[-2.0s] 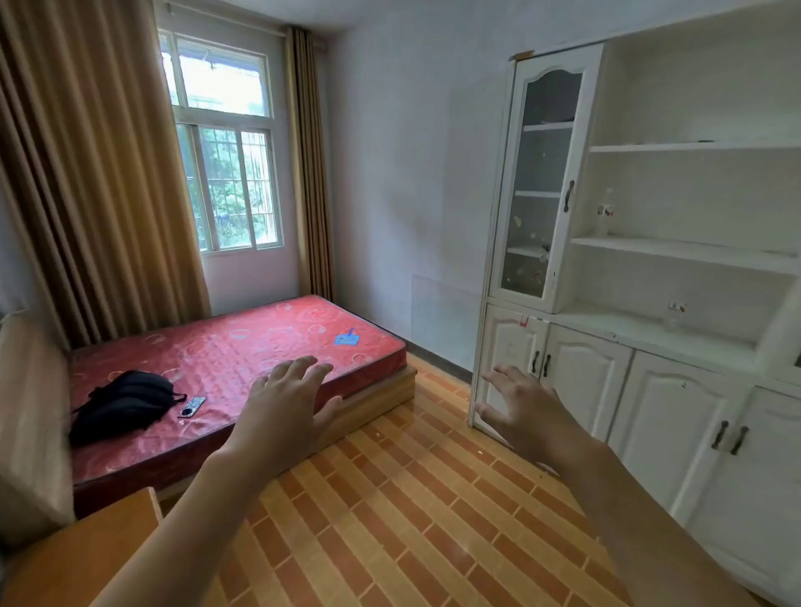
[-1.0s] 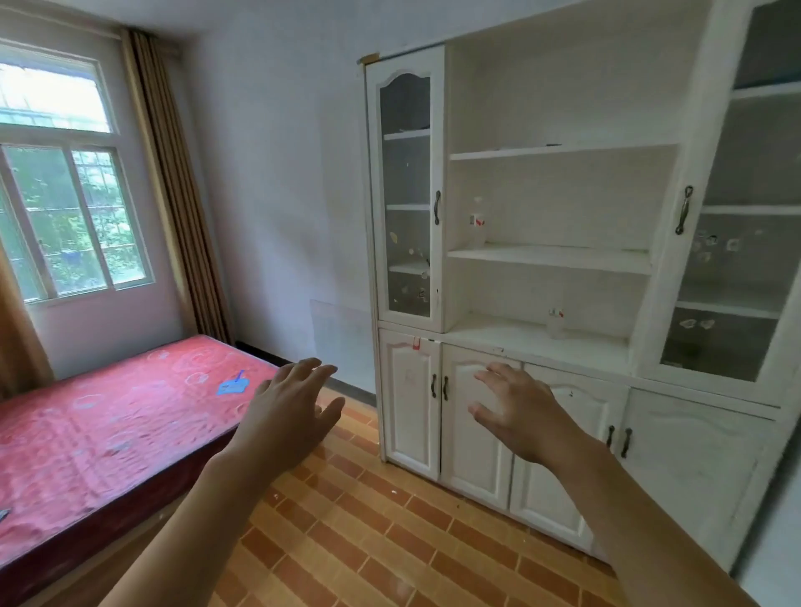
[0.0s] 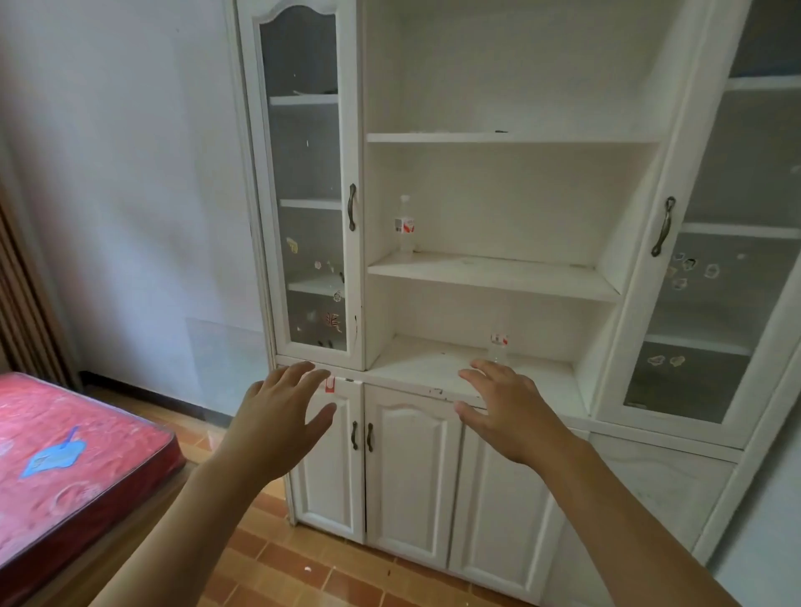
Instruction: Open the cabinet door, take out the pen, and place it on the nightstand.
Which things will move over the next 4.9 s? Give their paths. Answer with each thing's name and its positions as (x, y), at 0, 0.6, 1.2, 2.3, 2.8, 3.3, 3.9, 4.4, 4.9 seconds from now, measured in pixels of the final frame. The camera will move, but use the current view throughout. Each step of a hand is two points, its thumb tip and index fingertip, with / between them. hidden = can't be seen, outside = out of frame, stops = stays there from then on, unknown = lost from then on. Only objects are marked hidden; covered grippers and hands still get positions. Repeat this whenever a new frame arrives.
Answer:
white glass-paneled cabinet door: (309, 190) (309, 190) (309, 190) (309, 190) (309, 190) (313, 193) (309, 193) (297, 191) (278, 191)
left hand: (335, 403)/(327, 370) (352, 331)/(344, 313) (354, 286)/(345, 277) (349, 235)/(343, 221) (356, 223)/(341, 206) (354, 219)/(340, 198) (346, 219)/(332, 198) (323, 220)/(312, 201) (294, 226)/(285, 215)
right hand: (458, 398)/(460, 367) (424, 321)/(425, 304) (396, 276)/(394, 263) (375, 265)/(376, 261) (375, 265)/(376, 262) (377, 265)/(377, 266) (377, 267)/(378, 264) (343, 245)/(342, 228) (307, 250)/(303, 220)

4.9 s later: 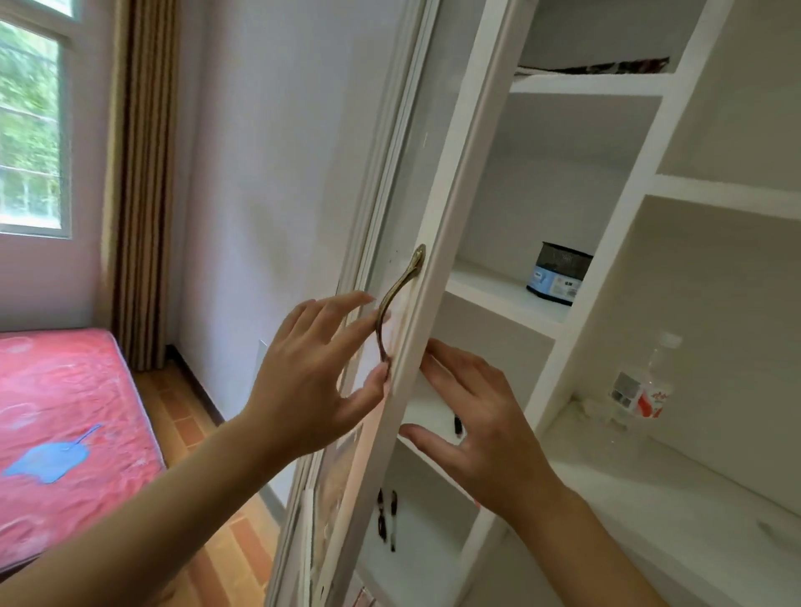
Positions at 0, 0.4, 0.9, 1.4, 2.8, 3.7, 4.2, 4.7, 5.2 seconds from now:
white glass-paneled cabinet door: (396, 250) (368, 252) (304, 262) (267, 285) (257, 339) stops
left hand: (394, 361)/(384, 315) (321, 474)/(314, 426) (244, 499)/(237, 463) (155, 513)/(151, 483) (233, 577)/(244, 537) (324, 538)/(318, 516) (320, 533)/(319, 513) (333, 533)/(335, 515) (331, 534)/(334, 516)
right hand: (404, 421)/(423, 342) (336, 455)/(348, 374) (268, 480)/(291, 387) (210, 510)/(218, 432) (302, 583)/(322, 531) (374, 541)/(382, 515) (375, 527)/(383, 520) (383, 541)/(387, 542) (377, 529)/(389, 523)

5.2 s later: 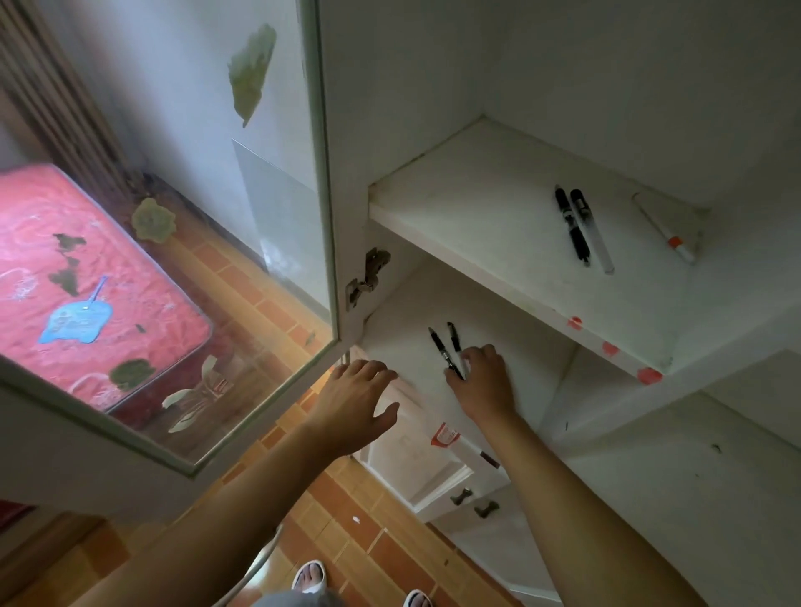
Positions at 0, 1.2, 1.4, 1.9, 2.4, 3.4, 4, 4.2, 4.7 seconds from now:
pair of pens, black and clear: (451, 350) (454, 404) (450, 404) (450, 403) (451, 403) (444, 406) (437, 392) (424, 374) (420, 303)
left hand: (399, 400)/(395, 372) (438, 401)/(433, 387) (432, 403)/(429, 388) (432, 396)/(430, 390) (440, 399)/(435, 386) (443, 407)/(432, 398) (433, 394)/(423, 392) (419, 381)/(410, 378) (419, 313)/(399, 305)
right hand: (449, 368)/(461, 358) (465, 412)/(469, 399) (459, 407)/(459, 397) (458, 405)/(459, 394) (460, 400)/(461, 387) (460, 403)/(457, 389) (462, 395)/(459, 368) (455, 383)/(457, 349) (458, 332)/(463, 292)

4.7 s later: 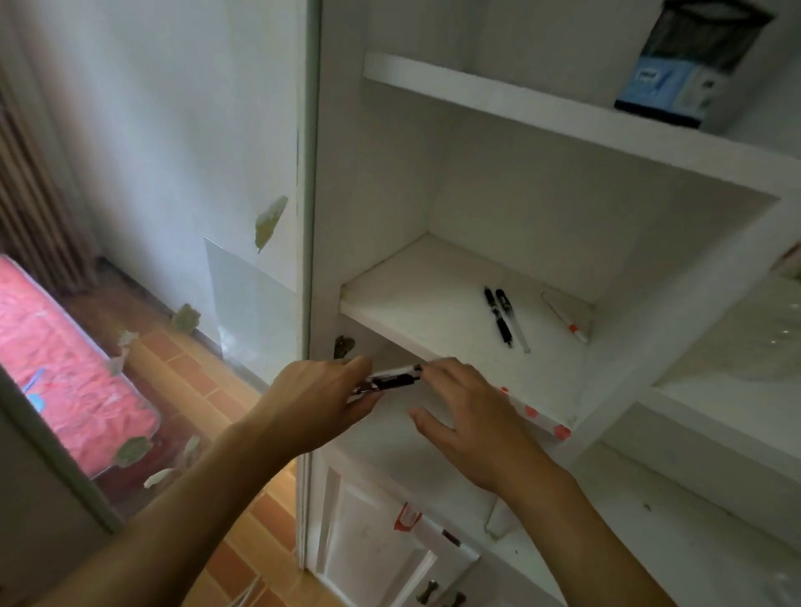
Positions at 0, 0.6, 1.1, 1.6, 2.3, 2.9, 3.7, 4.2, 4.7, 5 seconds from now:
pair of pens, black and clear: (382, 380) (439, 309) (440, 299) (438, 301) (437, 302) (393, 323) (386, 333) (383, 335) (371, 337) (363, 349)
bunch of three pens, black, clear and white: (514, 319) (514, 319) (503, 308) (505, 305) (496, 315) (468, 343) (460, 337) (449, 341) (446, 343) (455, 341)
left hand: (381, 389)/(365, 382) (439, 315)/(420, 311) (440, 305)/(425, 306) (437, 306)/(423, 305) (435, 308)/(422, 307) (393, 328)/(382, 327) (389, 339)/(376, 337) (387, 339)/(375, 337) (373, 341)/(360, 341) (361, 353)/(355, 344)
right hand: (413, 401)/(416, 370) (484, 327)/(502, 305) (494, 307)/(533, 299) (495, 300)/(535, 297) (483, 316)/(498, 315) (464, 341)/(462, 336) (455, 344)/(470, 312) (442, 351)/(456, 336) (434, 347)/(457, 347) (440, 349)/(467, 356)

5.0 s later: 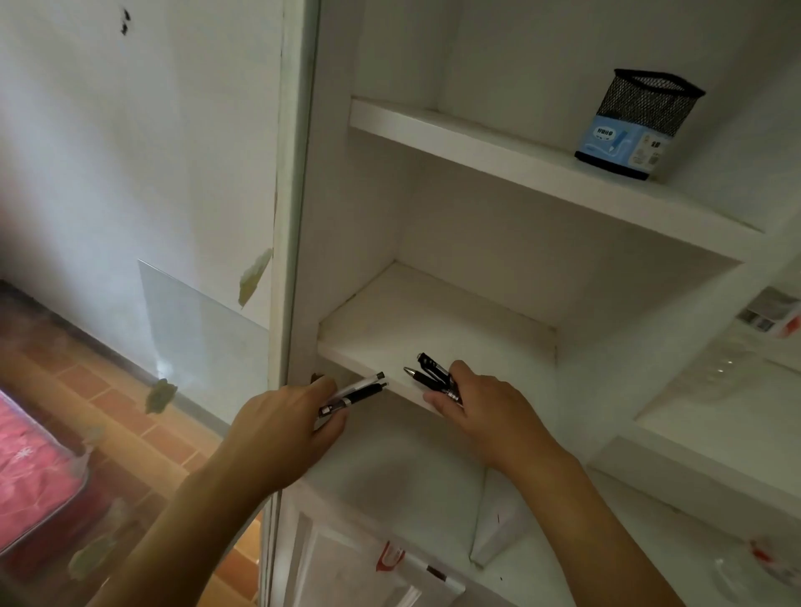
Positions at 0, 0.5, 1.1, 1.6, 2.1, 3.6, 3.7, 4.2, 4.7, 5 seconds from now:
pair of pens, black and clear: (348, 395) (313, 481) outside hidden hidden hidden hidden hidden hidden hidden
bunch of three pens, black, clear and white: (439, 379) (424, 457) outside hidden hidden hidden hidden hidden hidden hidden
left hand: (347, 401)/(338, 389) (317, 493)/(294, 494) outside unknown
right hand: (428, 390)/(453, 394) (412, 472)/(439, 472) outside unknown

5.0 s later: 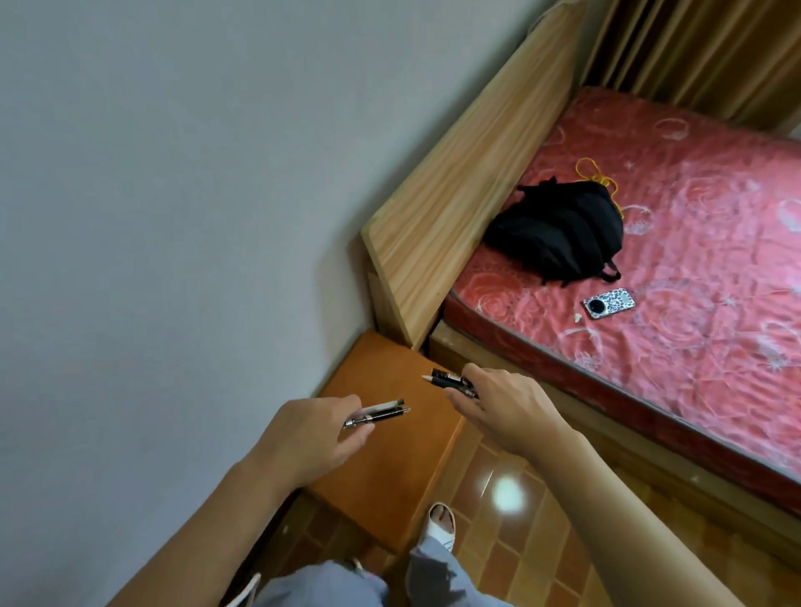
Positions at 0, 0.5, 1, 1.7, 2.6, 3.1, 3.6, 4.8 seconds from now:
pair of pens, black and clear: (372, 414) (387, 397) (405, 412) (421, 404) (418, 401) (418, 400) (426, 393) (427, 393)
bunch of three pens, black, clear and white: (456, 383) (436, 376) (434, 391) (431, 391) (430, 395) (428, 392) (432, 385) (433, 384)
left hand: (370, 424)/(352, 424) (386, 402)/(377, 402) (404, 414)/(398, 412) (410, 403)/(418, 391) (407, 400)/(408, 375) (407, 399)/(414, 369) (413, 394)/(420, 369) (412, 391)/(416, 374)
right hand: (447, 388)/(472, 393) (430, 375)/(446, 383) (428, 390)/(440, 393) (432, 392)/(438, 381) (448, 410)/(445, 397) (432, 419)/(441, 393) (444, 402)/(448, 385) (437, 402)/(447, 383)

